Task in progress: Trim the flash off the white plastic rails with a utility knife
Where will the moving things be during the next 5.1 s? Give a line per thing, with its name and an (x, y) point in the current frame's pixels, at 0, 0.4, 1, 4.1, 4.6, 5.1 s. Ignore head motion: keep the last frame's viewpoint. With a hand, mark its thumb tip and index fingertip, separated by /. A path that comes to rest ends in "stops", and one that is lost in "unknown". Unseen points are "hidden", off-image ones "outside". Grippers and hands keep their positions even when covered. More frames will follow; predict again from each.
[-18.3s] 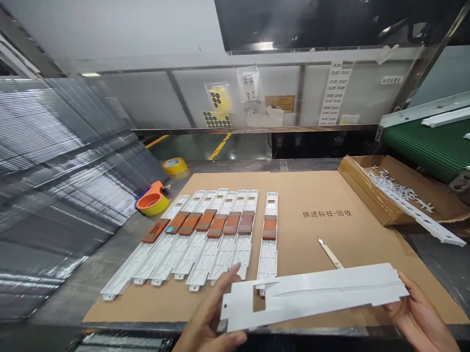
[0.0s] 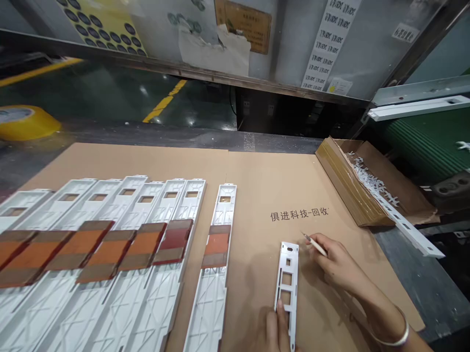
white ladder-like slotted rail: hidden (290, 300) (268, 338) hidden hidden hidden
white plastic rail with one square hole: (419, 107) (419, 107) (419, 107) (419, 107) (406, 113) hidden
utility knife: (319, 247) (372, 293) (342, 282) hidden hidden (394, 345)
right hand: (310, 251)/(307, 251) (345, 275)/(336, 272) (338, 284)/(331, 269) (456, 150)/(448, 136) (380, 92)/(382, 96) unknown

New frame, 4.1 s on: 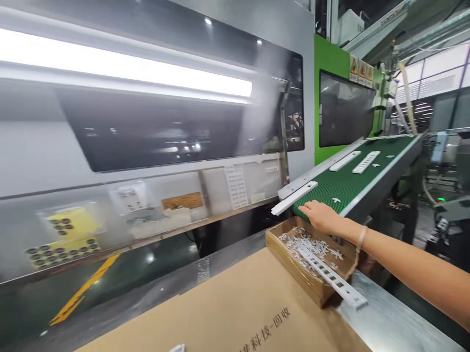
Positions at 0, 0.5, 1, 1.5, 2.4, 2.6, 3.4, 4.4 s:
white plastic rail with one square hole: (295, 198) (290, 199) (168, 339) outside hidden hidden hidden hidden
right hand: (308, 219)/(302, 213) (269, 198)/(272, 198) (137, 337)/(176, 288) outside unknown

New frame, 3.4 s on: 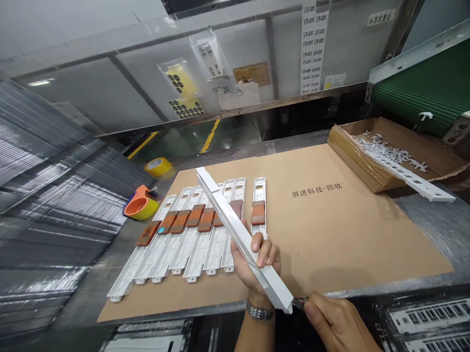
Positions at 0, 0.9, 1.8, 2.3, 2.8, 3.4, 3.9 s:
white plastic rail with one square hole: (244, 240) (244, 230) (218, 241) (217, 242) stops
utility knife: (303, 304) (319, 307) (333, 276) (333, 275) (336, 284) (330, 281) (330, 282)
left hand: (237, 239)/(243, 222) (235, 237)/(256, 218) (265, 245)/(238, 234) (264, 244)/(237, 239) (259, 245)/(241, 242) (264, 244)/(239, 242) (264, 244)/(240, 243)
right hand: (303, 304)/(320, 328) (320, 312)/(311, 326) (331, 288)/(322, 272) (331, 285)/(323, 269) (334, 298)/(323, 279) (329, 292)/(318, 276) (329, 293)/(319, 275)

